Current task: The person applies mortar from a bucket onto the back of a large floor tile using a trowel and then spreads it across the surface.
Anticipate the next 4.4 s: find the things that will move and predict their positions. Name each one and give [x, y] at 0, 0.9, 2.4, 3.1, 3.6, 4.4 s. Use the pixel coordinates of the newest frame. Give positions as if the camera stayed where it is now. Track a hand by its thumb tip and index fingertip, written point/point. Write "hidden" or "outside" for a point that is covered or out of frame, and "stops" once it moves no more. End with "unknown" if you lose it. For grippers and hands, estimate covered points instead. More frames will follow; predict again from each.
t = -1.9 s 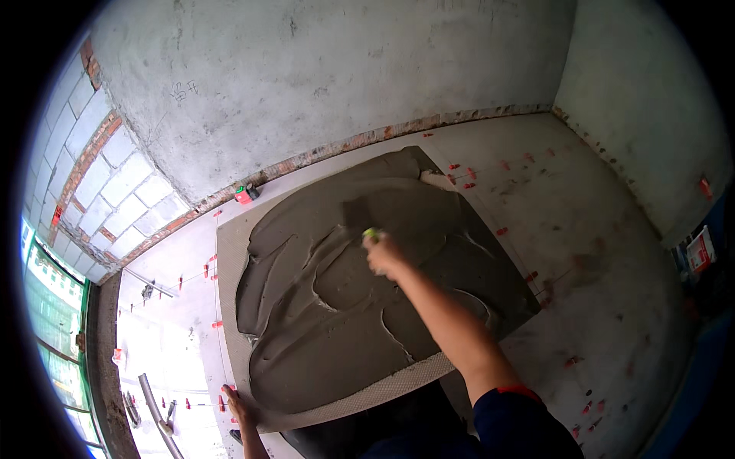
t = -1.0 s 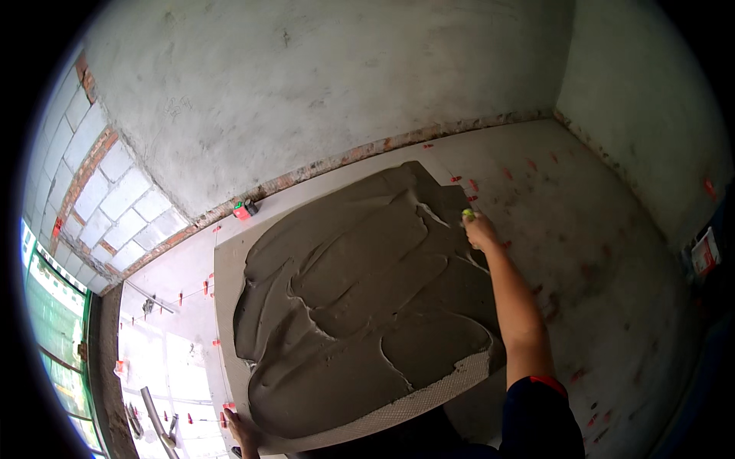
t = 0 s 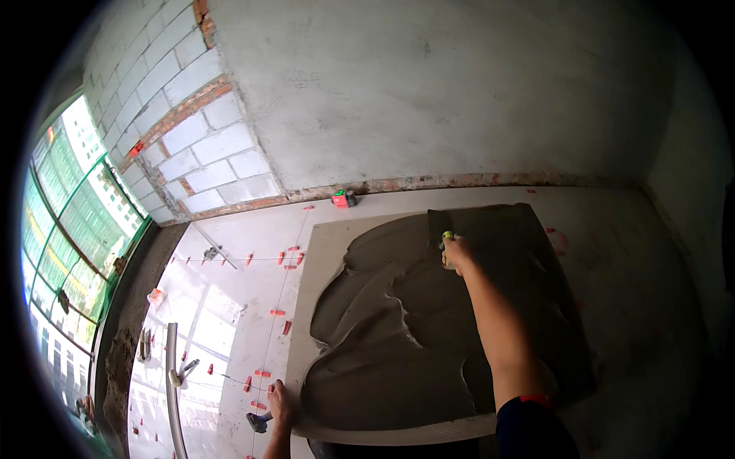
trowel with yellow-green handle: [443, 232] [516, 244] [359, 251] [475, 236] [377, 230] [325, 243]
left hand: [281, 381]/[291, 394] [289, 383]/[297, 391] [289, 382]/[301, 390] [289, 384]/[297, 389] [294, 380]/[301, 386] [303, 388]/[302, 386]
right hand: [449, 238]/[447, 241] [512, 251]/[517, 249] [366, 263]/[368, 246] [467, 240]/[469, 251] [371, 240]/[376, 242] [319, 249]/[327, 252]

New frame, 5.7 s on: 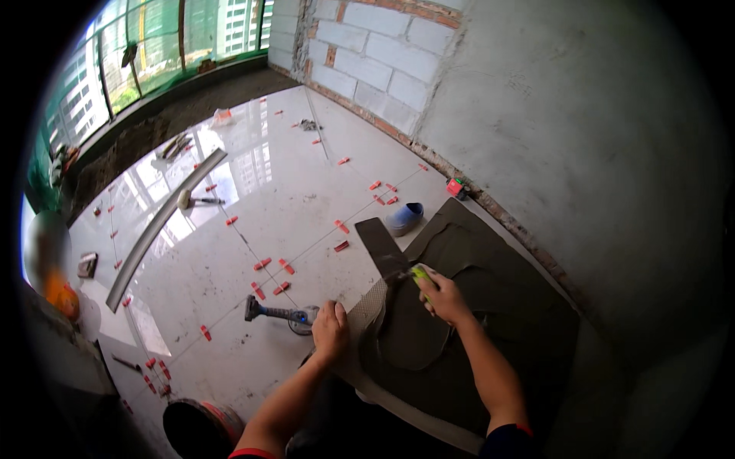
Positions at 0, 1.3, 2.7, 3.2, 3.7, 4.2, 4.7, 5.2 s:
trowel with yellow-green handle: [393, 259] [391, 367] [392, 376] [464, 355] [464, 360] [465, 359] [483, 314] [475, 357]
yellow mortar bucket with dark interior: [201, 428] [201, 428] [201, 428] [201, 428] [196, 431] [195, 415] [191, 443] outside
left hand: [338, 307]/[335, 309] [324, 303]/[328, 304] [287, 305]/[297, 316] [276, 443]/[279, 445] outside [226, 447]/[226, 446] outside/[229, 458] outside
right hand: [421, 284]/[420, 271] [412, 400]/[421, 376] [419, 394]/[422, 371] [481, 367]/[478, 358] [479, 374]/[483, 361] [479, 372]/[483, 359] [483, 364]/[483, 353] [489, 368]/[489, 360]

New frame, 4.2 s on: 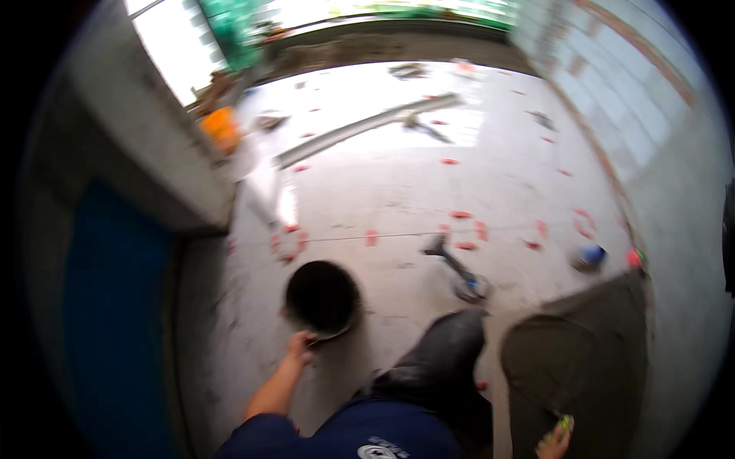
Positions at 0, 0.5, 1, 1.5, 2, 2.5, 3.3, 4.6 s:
trowel with yellow-green handle: [563, 407] [606, 380] [568, 412] [577, 375] [510, 372] [505, 348] [521, 353] outside
yellow mortar bucket with dark interior: [323, 298] [291, 316] [231, 334] [214, 343] [214, 343] [214, 343] hidden hidden
left hand: [307, 336]/[308, 335] [290, 346]/[295, 345] [226, 356]/[232, 354] [306, 283]/[307, 280] [366, 317]/[365, 317] [377, 319]/[377, 325] [383, 308]/[382, 317] [375, 301]/[368, 310]
right hand: [564, 426]/[571, 418] [574, 420]/[578, 412] [570, 428]/[573, 422] [575, 406]/[579, 394] [515, 409]/[527, 393] [513, 396]/[524, 379] [488, 395]/[519, 382] outside

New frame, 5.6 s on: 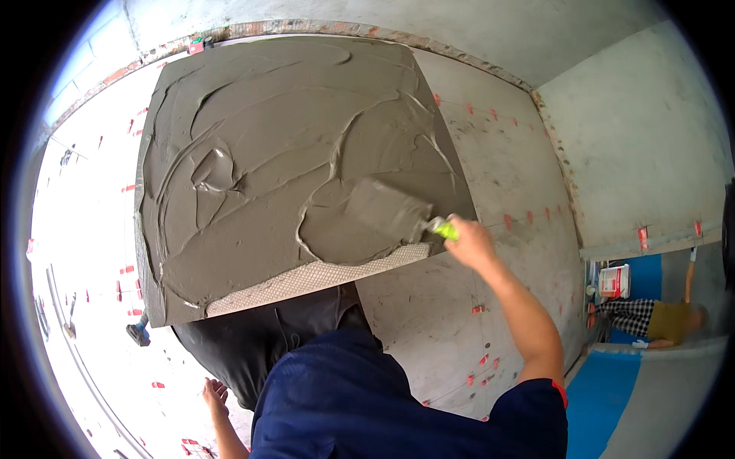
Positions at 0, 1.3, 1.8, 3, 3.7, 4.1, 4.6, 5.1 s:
trowel with yellow-green handle: [402, 215] [366, 194] [321, 192] [200, 190] [438, 192] [318, 239] [439, 175] [210, 149]
left hand: [205, 378]/[216, 381] [220, 382]/[231, 386] [231, 389]/[242, 392] [230, 384]/[242, 386] [243, 396]/[245, 395] [209, 370]/[208, 366] [218, 377]/[223, 380] [232, 396]/[236, 397]
right hand: [449, 241]/[451, 223] [409, 211]/[407, 195] [373, 206]/[377, 192] [227, 217]/[232, 193] [442, 205]/[441, 214] [345, 272]/[358, 259] [441, 192]/[437, 197] [219, 170]/[226, 176]

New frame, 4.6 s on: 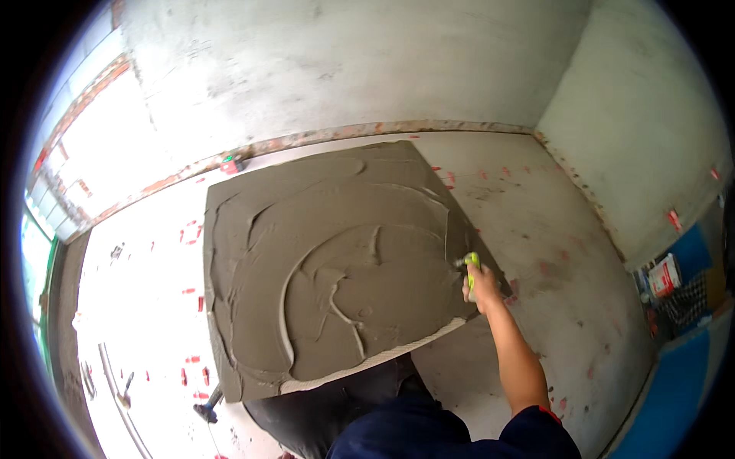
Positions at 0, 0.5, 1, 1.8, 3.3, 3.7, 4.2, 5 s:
trowel with yellow-green handle: [464, 250] [272, 259] [256, 256] [399, 155] [547, 283] [265, 378] outside hidden
left hand: [285, 452]/[290, 455] outside outside [288, 450]/[294, 453] [232, 440]/[232, 439] [302, 440]/[308, 421] outside unknown
right hand: [469, 264]/[467, 269] [283, 275]/[289, 280] [281, 274]/[278, 253] [401, 165]/[408, 163] [551, 302]/[547, 307] [327, 396]/[317, 382] outside [300, 408]/[301, 406]

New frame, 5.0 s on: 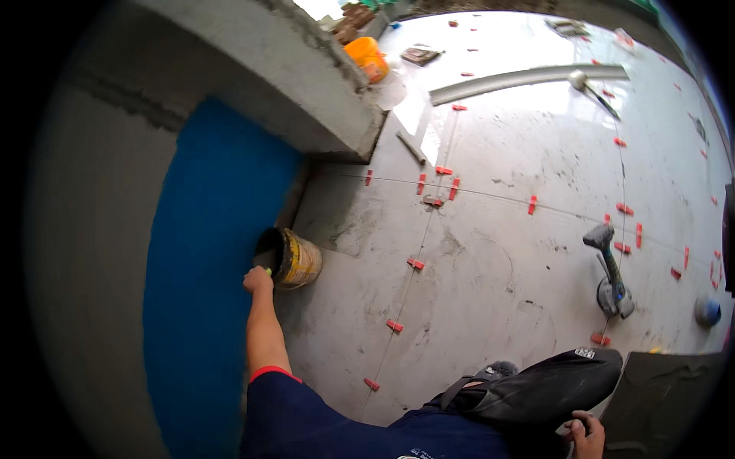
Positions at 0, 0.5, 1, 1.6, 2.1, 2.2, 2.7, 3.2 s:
large mortar-coated floor tile: [660, 407] [660, 407] [660, 407] hidden outside outside [609, 457] outside
left hand: [263, 273]/[260, 273] [299, 249]/[293, 242] [629, 290]/[629, 285] [670, 328]/[661, 332] [619, 338]/[606, 341] [598, 346]/[585, 347] [595, 311]/[581, 310] [694, 317]/[697, 318]
right hand: [578, 423]/[576, 414] [558, 435]/[554, 428] outside outside outside outside outside outside/[445, 458]

